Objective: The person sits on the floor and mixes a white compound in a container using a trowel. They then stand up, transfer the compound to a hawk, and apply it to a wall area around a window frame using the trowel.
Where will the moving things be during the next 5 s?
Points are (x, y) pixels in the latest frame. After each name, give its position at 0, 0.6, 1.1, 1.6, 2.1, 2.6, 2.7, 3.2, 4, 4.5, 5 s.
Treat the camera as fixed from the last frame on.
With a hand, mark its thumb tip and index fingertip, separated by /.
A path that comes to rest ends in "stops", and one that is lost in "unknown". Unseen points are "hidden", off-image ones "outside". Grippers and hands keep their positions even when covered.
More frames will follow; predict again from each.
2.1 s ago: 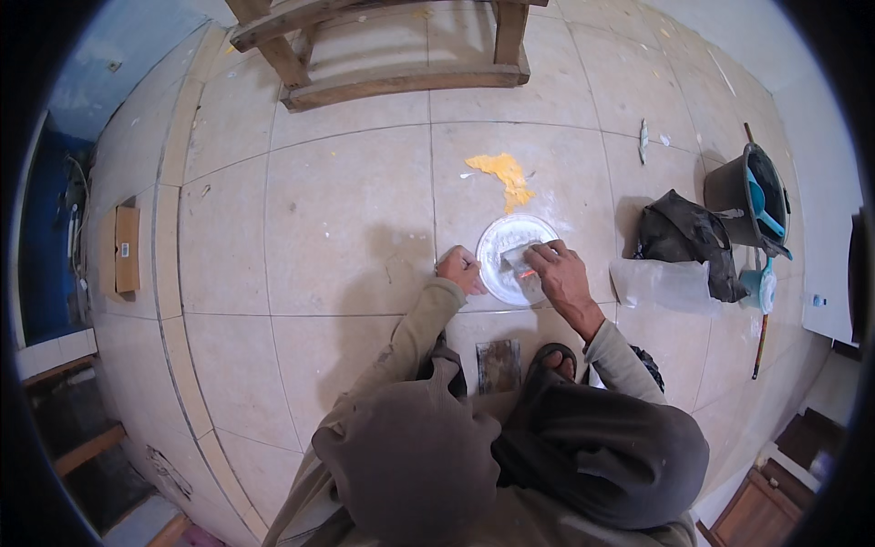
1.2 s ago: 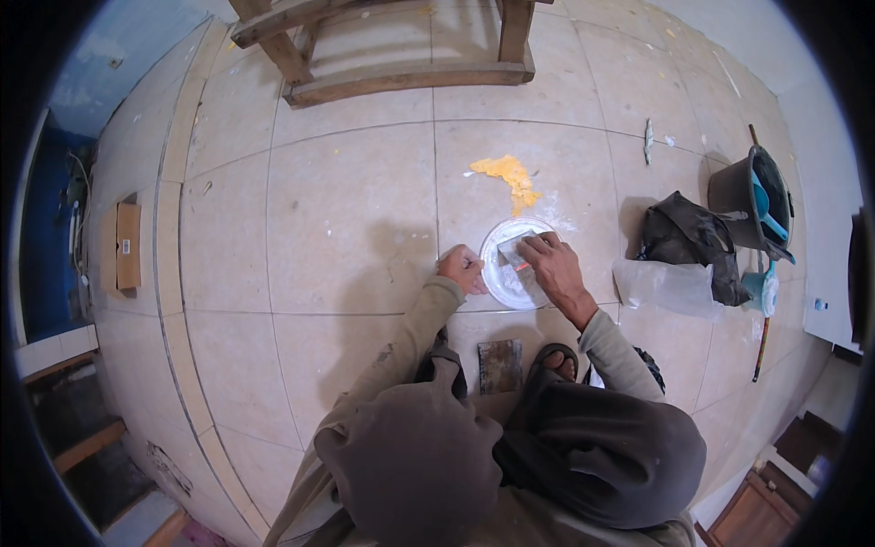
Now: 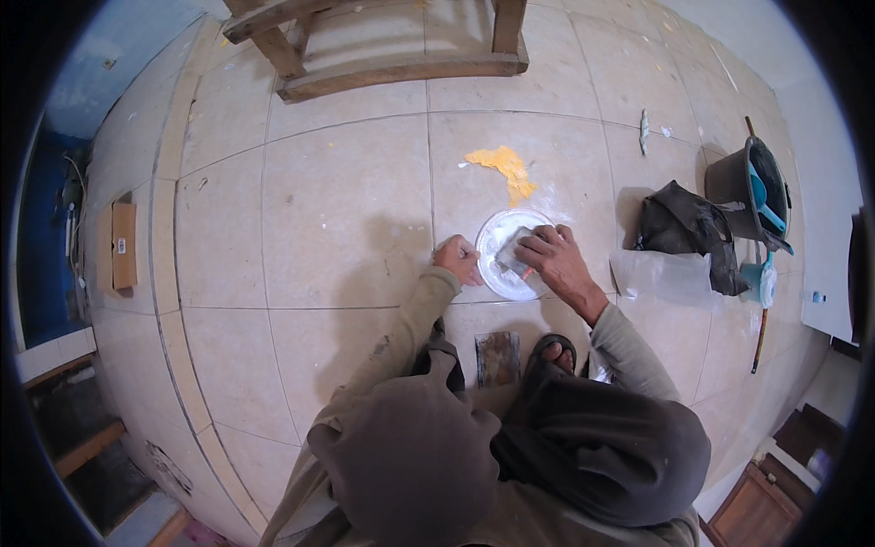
metal scraper with orange grip: (515, 253) (544, 240) (567, 246) (534, 258) (549, 250) (548, 237) (539, 243) (573, 250) (565, 258) (530, 263) (551, 256)
round white mixing lid: (517, 254) (520, 252) (537, 257) (537, 257) stops
left hand: (478, 256)/(472, 253) (486, 275)/(483, 276) (505, 292)/(505, 294) (492, 252)/(487, 252) (494, 259)/(489, 261) (492, 258)/(488, 260) (492, 258)/(488, 259) (492, 260)/(488, 255) (497, 283)/(489, 279) stops
right hand: (531, 265)/(523, 254) (554, 254)/(553, 242) (573, 260)/(576, 254) (544, 277)/(545, 262) (556, 268)/(557, 252) (560, 253)/(559, 241) (555, 260)/(552, 246) (579, 266)/(581, 251) (567, 271)/(571, 270) (541, 281)/(544, 269) (557, 272)/(560, 263)

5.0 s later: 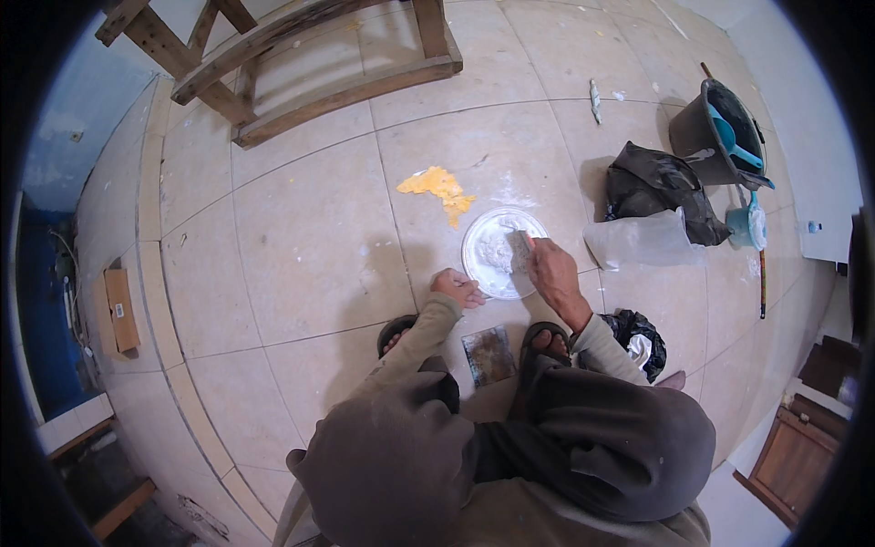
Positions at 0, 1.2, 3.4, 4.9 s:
metal scraper with orange grip: (522, 243) (521, 244) (502, 268) (497, 246)
left hand: (477, 283)/(469, 283) (476, 281)/(466, 280) (465, 274)/(454, 270) (464, 274)/(454, 268)
right hand: (531, 258)/(533, 249) (536, 255)/(536, 246) (519, 270)/(513, 267) (515, 249)/(508, 244)

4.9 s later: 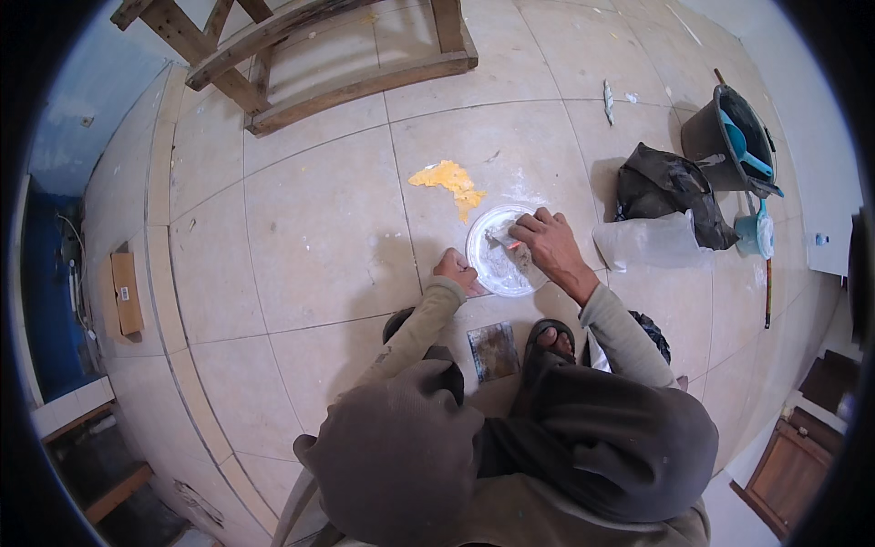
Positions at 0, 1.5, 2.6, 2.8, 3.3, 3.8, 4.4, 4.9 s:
metal scraper with orange grip: (507, 242) (511, 254) (516, 252) (518, 243) (514, 253) (517, 250) (531, 231) (514, 244)
right hand: (524, 246)/(519, 240) (536, 252)/(525, 250) (539, 252)/(533, 247) (543, 251)/(535, 246) (538, 261)/(532, 257) (543, 256)/(534, 249) (552, 241)/(545, 230) (536, 255)/(531, 245)

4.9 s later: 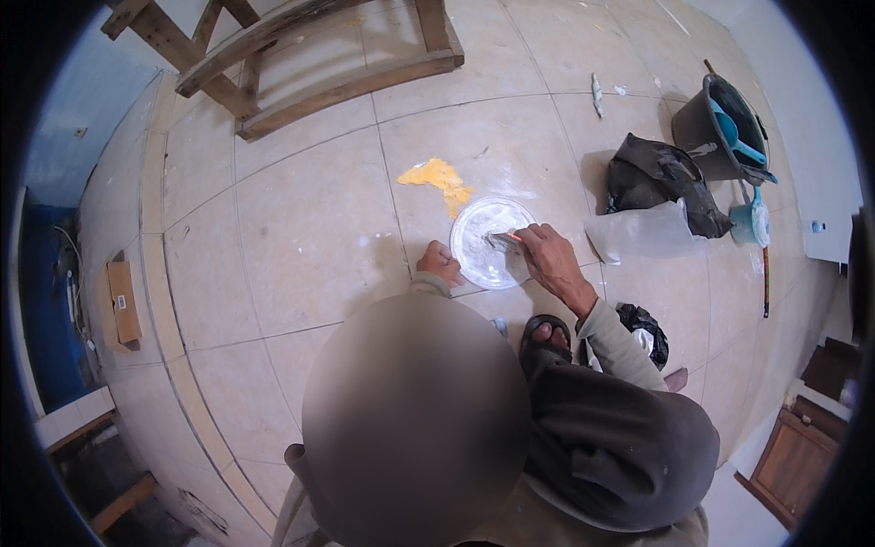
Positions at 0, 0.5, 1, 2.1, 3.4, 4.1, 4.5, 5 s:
metal scraper with orange grip: (505, 239) (501, 238) (512, 241) (495, 251) (511, 260) (501, 253) (500, 235) (494, 253)
right hand: (526, 249)/(521, 239) (520, 249)/(514, 238) (535, 253)/(527, 239) (511, 267)/(507, 255) (527, 254)/(522, 254) (521, 247)/(514, 245) (525, 228)/(514, 225) (509, 258)/(502, 255)

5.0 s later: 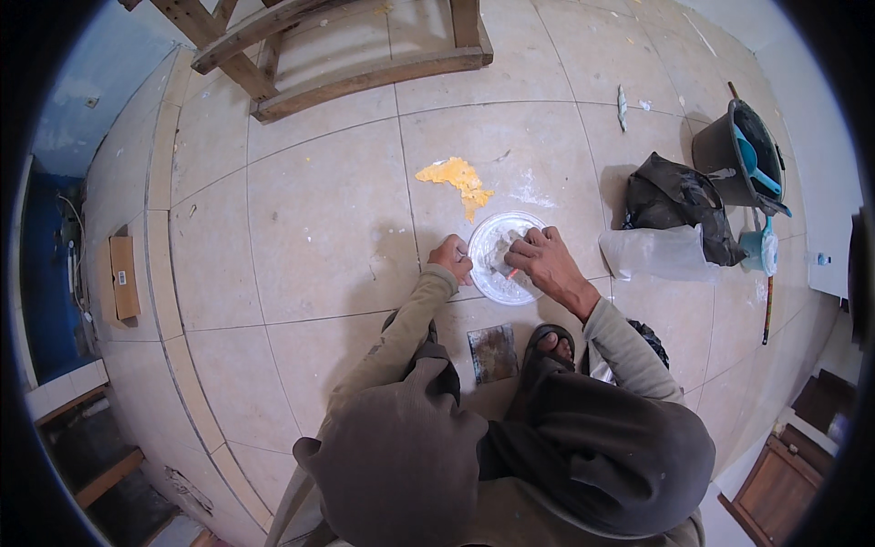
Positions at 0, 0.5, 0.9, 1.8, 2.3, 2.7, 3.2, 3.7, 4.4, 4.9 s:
metal scraper with orange grip: (509, 258) (511, 258) (513, 245) (525, 269) (515, 279) (513, 265) (511, 266) (523, 265) (525, 268) (533, 266)
right hand: (522, 266)/(516, 261) (530, 268)/(524, 263) (540, 252)/(532, 246) (547, 274)/(538, 269) (532, 283)/(525, 278) (541, 268)/(534, 263) (535, 273)/(528, 265) (547, 272)/(541, 262) (557, 280)/(553, 268) (558, 281)/(555, 269)

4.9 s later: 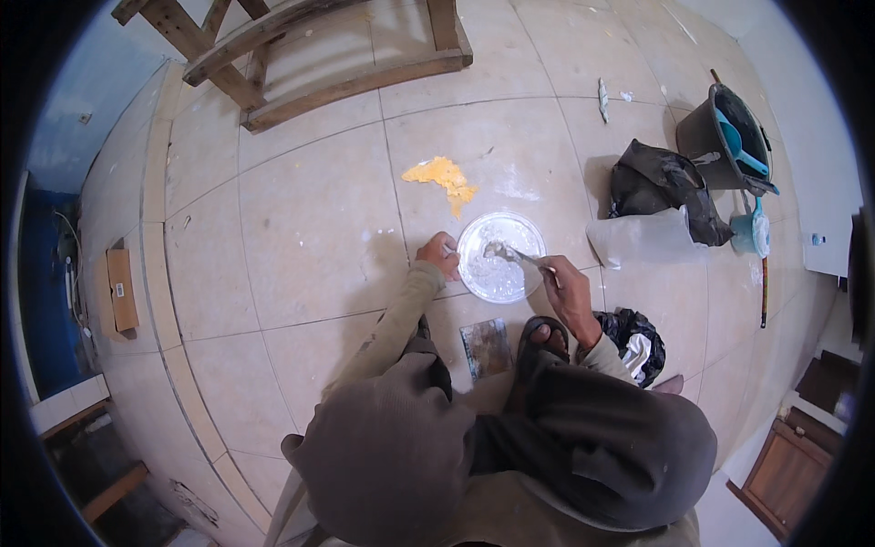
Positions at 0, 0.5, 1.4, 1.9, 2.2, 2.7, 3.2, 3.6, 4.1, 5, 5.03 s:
metal scraper with orange grip: (518, 256) (518, 263) (542, 273) stops
clear plastic bag of white powder: (641, 238) (641, 238) (641, 238) (641, 238) (635, 238) (596, 314) (511, 318) (507, 310) stops
left hand: (458, 255)/(454, 247) (458, 253)/(454, 245) (451, 252)/(446, 244) (436, 240)/(429, 231) (464, 277)/(460, 250) (511, 353)/(536, 267) (504, 355)/(514, 319) (497, 340)/(497, 305) (487, 323)/(496, 306) stops
right hand: (547, 272)/(542, 260) (547, 275)/(542, 262) (545, 279)/(554, 271) (652, 255)/(661, 256) (653, 256)/(655, 246) (617, 338)/(615, 315) (518, 291)/(510, 276) (519, 277)/(511, 267) (495, 286)/(496, 278) (498, 269)/(493, 279) (499, 269)/(494, 278)

